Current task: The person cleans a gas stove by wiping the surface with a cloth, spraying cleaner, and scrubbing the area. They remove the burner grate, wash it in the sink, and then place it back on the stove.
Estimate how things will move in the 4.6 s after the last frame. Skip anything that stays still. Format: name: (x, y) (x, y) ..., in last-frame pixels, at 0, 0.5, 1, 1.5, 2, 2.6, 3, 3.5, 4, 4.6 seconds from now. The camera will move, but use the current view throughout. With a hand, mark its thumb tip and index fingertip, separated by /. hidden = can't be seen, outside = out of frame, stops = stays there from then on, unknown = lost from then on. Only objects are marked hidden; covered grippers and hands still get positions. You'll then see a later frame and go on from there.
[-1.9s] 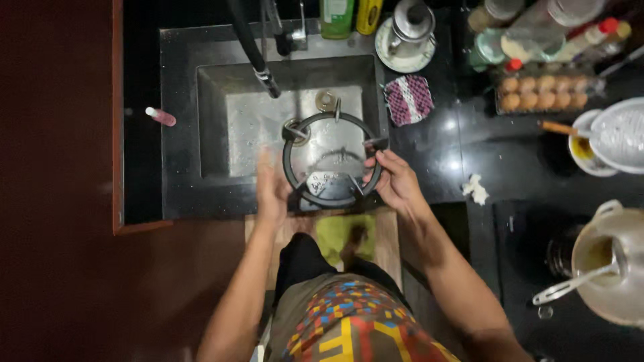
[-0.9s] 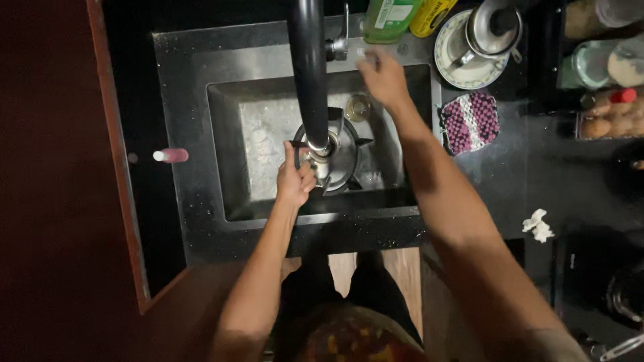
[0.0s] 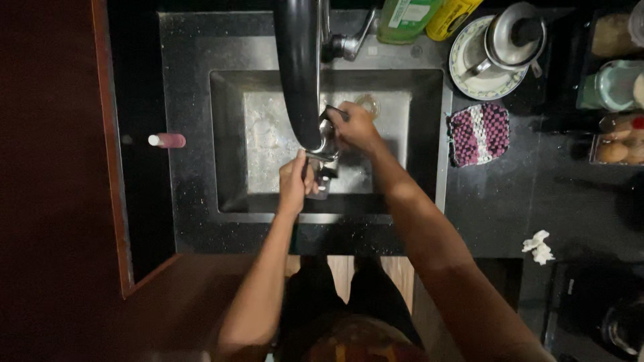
black round burner grate: (326, 153) (319, 157) (322, 151) (323, 151) (321, 146) (327, 143) (320, 144) (324, 140) (311, 147) (324, 140)
left hand: (299, 149)/(318, 164) (314, 129)/(318, 135) (321, 137)/(329, 140) (311, 137)/(319, 143) (318, 131)/(322, 134) (322, 129)/(323, 124) (314, 129)/(317, 135) (312, 133)/(318, 136) (300, 130)/(304, 145) (315, 138)/(320, 141)
right hand: (328, 111)/(333, 121) (327, 142)/(321, 134) (330, 144)/(332, 145) (326, 124)/(331, 124) (323, 135)/(321, 133) (338, 122)/(336, 137) (316, 139)/(324, 123) (330, 116)/(337, 128) (314, 145)/(321, 128) (345, 114)/(355, 116)

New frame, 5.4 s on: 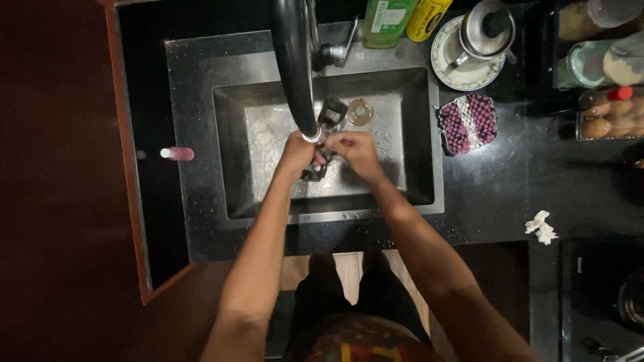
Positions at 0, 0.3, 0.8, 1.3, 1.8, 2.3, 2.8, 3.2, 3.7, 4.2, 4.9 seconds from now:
black round burner grate: (324, 141) (329, 142) (319, 144) (326, 135) (329, 136) (357, 139) (336, 130) (353, 132) (360, 134) (338, 139) (328, 146)
left hand: (319, 135)/(325, 142) (320, 149)/(324, 149) (315, 137)/(319, 145) (348, 159)/(344, 139) (284, 140)/(295, 136) (326, 130)/(342, 131) (342, 153)/(344, 146) (312, 140)/(334, 133) (332, 136)/(327, 131) (310, 115)/(311, 119) (309, 131)/(315, 130)
right hand: (331, 141)/(329, 144) (336, 115)/(336, 116) (314, 152)/(318, 154) (351, 127)/(345, 125) (368, 132)/(359, 133) (385, 146)/(377, 148) (355, 116)/(346, 119) (383, 121)/(367, 120) (395, 131)/(378, 128) (384, 133)/(367, 132) (344, 128)/(345, 121)

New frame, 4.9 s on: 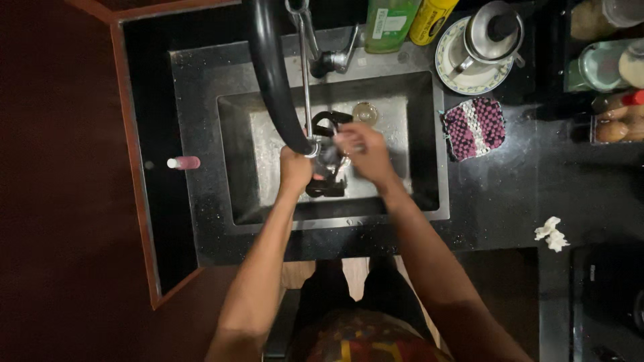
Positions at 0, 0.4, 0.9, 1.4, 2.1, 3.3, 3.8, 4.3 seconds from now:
black round burner grate: (328, 154) (315, 164) (314, 159) (321, 151) (343, 151) (332, 154) (303, 153) (306, 152)
left hand: (309, 139)/(315, 137) (292, 143)/(305, 160) (290, 130)/(309, 142) (313, 142)/(322, 144) (329, 138)/(330, 140) (319, 133)/(316, 147) (285, 139)/(274, 128) (306, 147)/(321, 150)
right hand: (343, 136)/(345, 129) (317, 139)/(320, 138) (324, 152)/(323, 149) (334, 118)/(339, 129) (370, 117)/(365, 128) (335, 135)/(342, 134) (316, 151)/(308, 144) (304, 142)/(306, 147)

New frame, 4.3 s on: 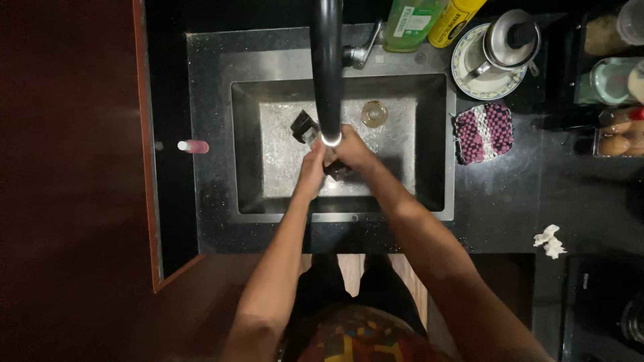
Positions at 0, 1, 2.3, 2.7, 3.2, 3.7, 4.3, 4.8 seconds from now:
black round burner grate: (320, 146) (325, 145) (333, 154) (340, 155) (332, 159) (338, 159) stops
left hand: (320, 141)/(334, 145) (313, 117)/(324, 123) (305, 131)/(310, 144) (329, 141)/(329, 133) (313, 139)/(315, 150) (316, 137)/(317, 137) (331, 137)/(329, 136) (325, 135)/(326, 133)
right hand: (320, 136)/(321, 141) (341, 139)/(341, 141) (342, 123)/(343, 137) (337, 122)/(342, 132) (355, 133)/(355, 132) (359, 134)/(361, 135) (361, 148)/(366, 149) (368, 124)/(351, 132)

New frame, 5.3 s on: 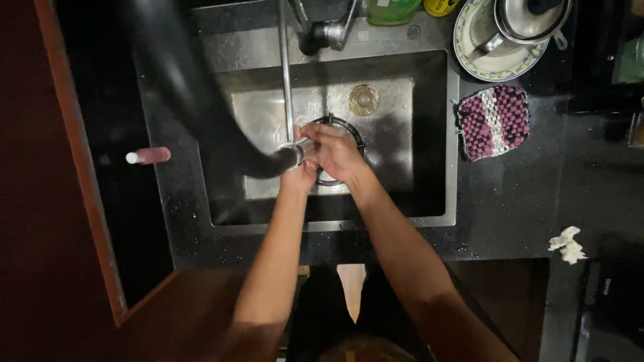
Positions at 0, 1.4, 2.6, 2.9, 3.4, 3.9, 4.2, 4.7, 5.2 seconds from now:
left hand: (298, 131)/(309, 129) (302, 145)/(308, 132) (390, 188)/(389, 184) (569, 342)/(564, 342) outside outside outside outside outside
right hand: (316, 136)/(307, 129) (345, 44)/(351, 13) (401, 208)/(410, 190) outside outside outside outside outside outside

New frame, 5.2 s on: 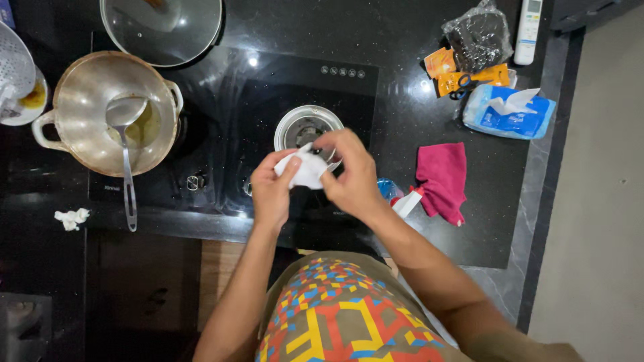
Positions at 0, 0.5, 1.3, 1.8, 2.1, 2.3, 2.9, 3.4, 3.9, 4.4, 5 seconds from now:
white paper tissue: (305, 168) (332, 179) (310, 85) (349, 129) (352, 143) (362, 100) (278, 120) (276, 173) (271, 126) (285, 184) (359, 156)
left hand: (296, 159)/(297, 151) (309, 199)/(325, 186) (278, 196)/(281, 189) (284, 197)/(287, 189) (288, 196)/(290, 189) (288, 194)/(291, 188) (278, 196)/(280, 189) (258, 215)/(260, 207) (214, 246)/(221, 243) (211, 234)/(217, 230) (213, 235)/(219, 232)
right hand: (323, 169)/(320, 146) (343, 187)/(341, 171) (323, 95)/(317, 91) (351, 137)/(351, 134) (356, 145)/(357, 142) (364, 104)/(364, 99) (289, 119)/(284, 119) (288, 168)/(281, 167) (279, 136)/(281, 134) (294, 196)/(296, 194) (363, 155)/(364, 151)

